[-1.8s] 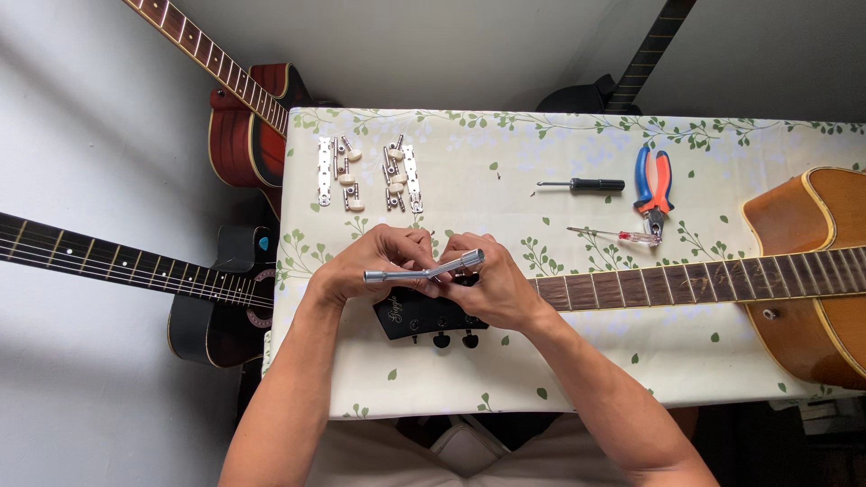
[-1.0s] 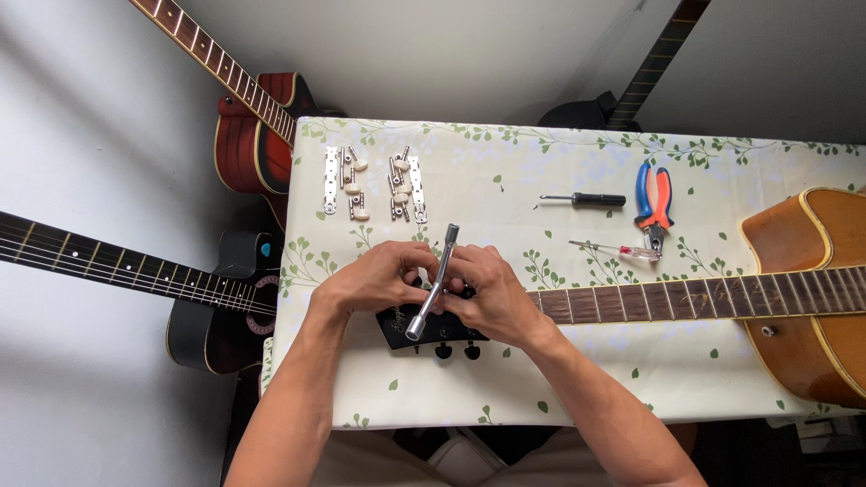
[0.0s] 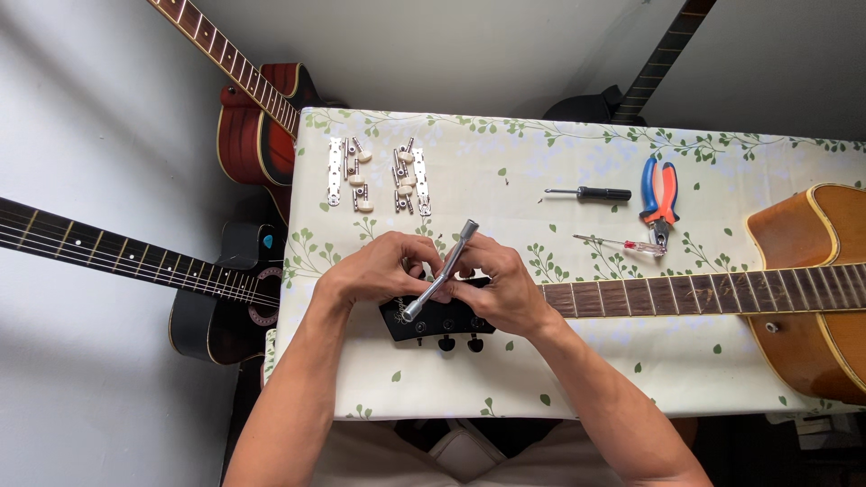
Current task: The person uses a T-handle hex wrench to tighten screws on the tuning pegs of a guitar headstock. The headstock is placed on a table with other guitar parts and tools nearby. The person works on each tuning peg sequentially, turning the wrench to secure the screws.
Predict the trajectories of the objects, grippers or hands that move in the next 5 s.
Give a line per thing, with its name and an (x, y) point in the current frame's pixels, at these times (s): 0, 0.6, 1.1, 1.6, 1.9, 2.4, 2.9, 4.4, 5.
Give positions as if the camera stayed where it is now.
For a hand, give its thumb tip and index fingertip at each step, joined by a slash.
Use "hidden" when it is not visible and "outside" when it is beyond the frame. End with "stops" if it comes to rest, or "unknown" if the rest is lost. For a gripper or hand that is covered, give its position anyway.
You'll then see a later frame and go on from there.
silver Y-shaped socket wrench: (441, 279) (438, 276) (439, 275) (435, 280) (441, 282) (444, 281) (451, 272) (481, 236) (429, 278)
left hand: (450, 302)/(441, 290) (448, 300)/(430, 290) (446, 300)/(436, 289) (450, 300)/(447, 288) (444, 301)/(441, 288) (452, 297)/(444, 290) (445, 302)/(442, 286) (439, 289)/(447, 276) (435, 287)/(439, 277)
right hand: (435, 284)/(448, 289) (434, 286)/(434, 283) (436, 282)/(437, 280) (433, 285)/(442, 297) (434, 288)/(445, 284) (433, 289)/(448, 292) (440, 280)/(451, 278) (476, 233)/(475, 236) (431, 267)/(445, 279)

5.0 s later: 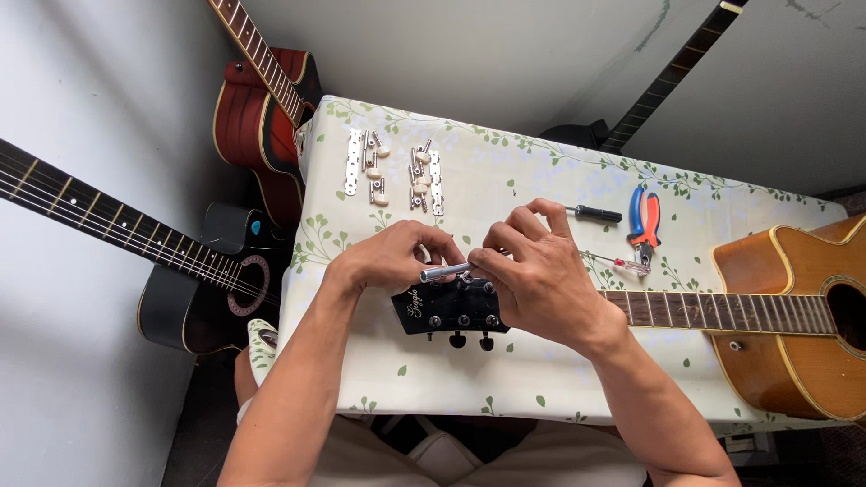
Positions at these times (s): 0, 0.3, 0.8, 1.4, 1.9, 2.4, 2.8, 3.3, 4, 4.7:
left hand: (457, 281)/(459, 273) (460, 292)/(460, 275) (465, 300)/(458, 285) (465, 294)/(450, 290) (462, 295)/(453, 282) (464, 294)/(453, 284) (461, 292)/(460, 280) (464, 292)/(454, 283) (461, 296)/(451, 281) (456, 294)/(458, 282)
right hand: (472, 258)/(482, 270) (467, 263)/(475, 275) (474, 271)/(472, 280) (465, 286)/(453, 278) (453, 282)/(459, 282) (454, 281)/(459, 281) (455, 283)/(465, 276) (454, 286)/(455, 281) (456, 283)/(463, 279) (455, 282)/(457, 285)

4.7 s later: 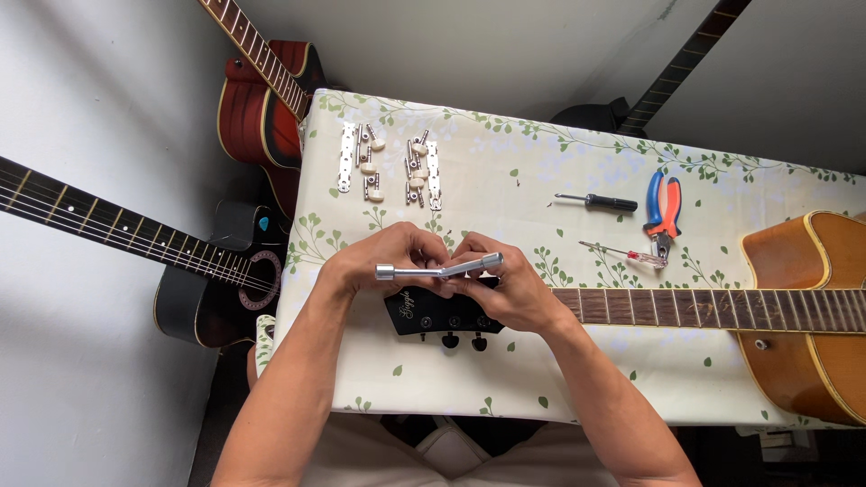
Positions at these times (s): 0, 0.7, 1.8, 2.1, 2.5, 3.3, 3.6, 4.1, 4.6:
right hand: (444, 284)/(446, 287) (441, 287)/(456, 281) (441, 286)/(443, 283) (442, 287)/(452, 283) (444, 287)/(455, 282) (442, 288)/(453, 287) (449, 294)/(435, 272) (433, 277)/(442, 282) (439, 283)/(452, 289)

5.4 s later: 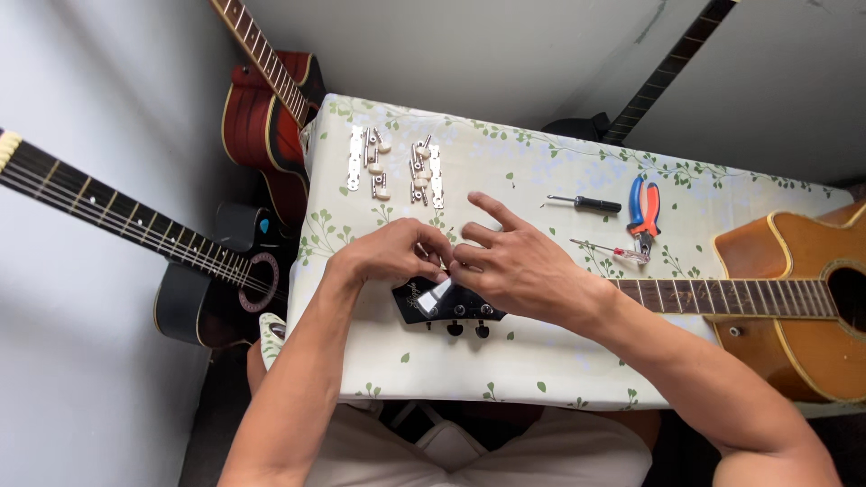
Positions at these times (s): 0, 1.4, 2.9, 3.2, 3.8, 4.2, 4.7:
silver Y-shaped socket wrench: (452, 279) (434, 261) (433, 261) (431, 260) (430, 258) (433, 260) (417, 255)
left hand: (446, 283)/(453, 271) (441, 274)/(442, 271) (441, 279)/(434, 270) (441, 275)/(437, 271) (425, 277)/(421, 284) (430, 275)/(425, 278) (438, 276)/(443, 268)
right hand: (466, 261)/(471, 273) (451, 252)/(435, 213) (430, 264)/(437, 265) (459, 250)/(474, 248) (416, 265)/(429, 244) (448, 253)/(424, 265) (456, 218)/(457, 220)

